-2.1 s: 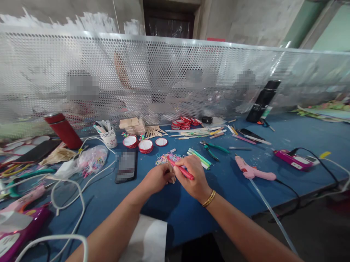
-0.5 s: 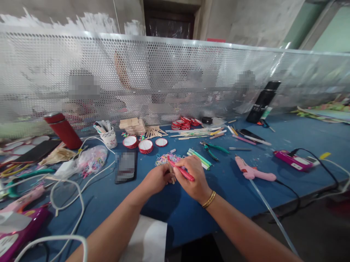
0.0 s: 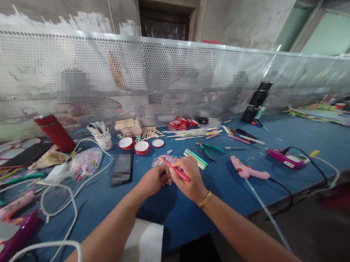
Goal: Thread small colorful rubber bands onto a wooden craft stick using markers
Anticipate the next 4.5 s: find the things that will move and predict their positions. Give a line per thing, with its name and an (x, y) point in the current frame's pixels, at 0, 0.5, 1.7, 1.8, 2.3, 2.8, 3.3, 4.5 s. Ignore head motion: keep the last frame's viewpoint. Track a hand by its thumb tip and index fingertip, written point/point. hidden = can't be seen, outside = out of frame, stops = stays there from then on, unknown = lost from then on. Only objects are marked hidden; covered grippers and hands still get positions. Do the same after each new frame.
wooden craft stick: (167, 172) (167, 171) (168, 173) (169, 173) (164, 167) (168, 171) (157, 155) (139, 152)
pink marker: (179, 172) (181, 166) (177, 142) (174, 144) (174, 144) (178, 140) (176, 144) (165, 159)
clear marker cap: (170, 151) (170, 151) (170, 151) (170, 151) (171, 152) (175, 148) (166, 152) (150, 149)
left hand: (171, 176)/(170, 178) (172, 175)/(171, 177) (171, 176)/(172, 181) (172, 173)/(173, 181) (170, 160)/(171, 170) (175, 164)/(174, 176) (162, 155)/(167, 161) (149, 149)/(146, 157)
right hand: (173, 168)/(173, 168) (174, 164)/(171, 162) (175, 148)/(173, 148) (173, 150)/(171, 150) (173, 153)/(174, 153) (177, 148)/(177, 149) (167, 154)/(168, 152) (165, 162)/(165, 161)

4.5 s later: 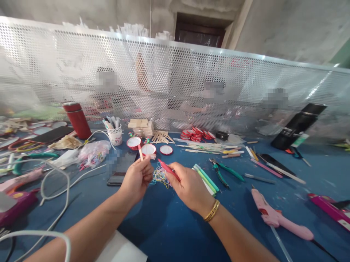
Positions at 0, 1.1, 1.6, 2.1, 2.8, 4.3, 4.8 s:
wooden craft stick: (142, 156) (155, 158) (171, 171) (173, 181) (164, 171) (161, 182) (169, 174)
pink marker: (169, 170) (177, 160) (214, 174) hidden hidden (214, 177) (214, 177)
teal marker: (208, 179) (208, 179) (208, 179) (204, 166) (193, 162) (200, 182) (185, 177)
clear marker cap: (153, 156) (169, 155) hidden hidden hidden hidden hidden
left hand: (153, 155)/(149, 163) (165, 160)/(166, 161) (177, 175)/(175, 182) (179, 180)/(177, 188) (172, 170)/(169, 177) (167, 184)/(167, 196) (178, 174)/(175, 183)
right hand: (167, 174)/(168, 173) (180, 163)/(179, 169) (213, 166)/(215, 165) (209, 171)/(207, 169) (189, 157)/(182, 154) (187, 163)/(184, 163) (178, 171)/(179, 171)

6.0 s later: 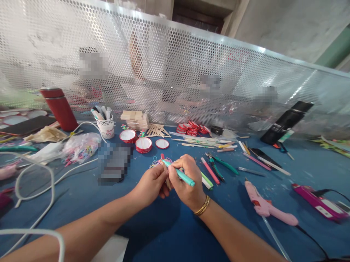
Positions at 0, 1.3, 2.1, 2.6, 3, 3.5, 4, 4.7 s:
wooden craft stick: (165, 169) (164, 168) (157, 178) (156, 180) stops
teal marker: (180, 173) (180, 172) (181, 176) (172, 181) (171, 182) stops
left hand: (174, 167)/(171, 180) (175, 167)/(172, 179) (166, 182)/(164, 193) (163, 181)/(159, 190) (162, 181)/(158, 190) stops
right hand: (172, 167)/(174, 171) (172, 167)/(168, 164) (175, 169)/(174, 169) (167, 176)/(166, 177) (166, 175)/(165, 179) (164, 176)/(163, 179) (166, 174)/(165, 178) (163, 176)/(163, 179)

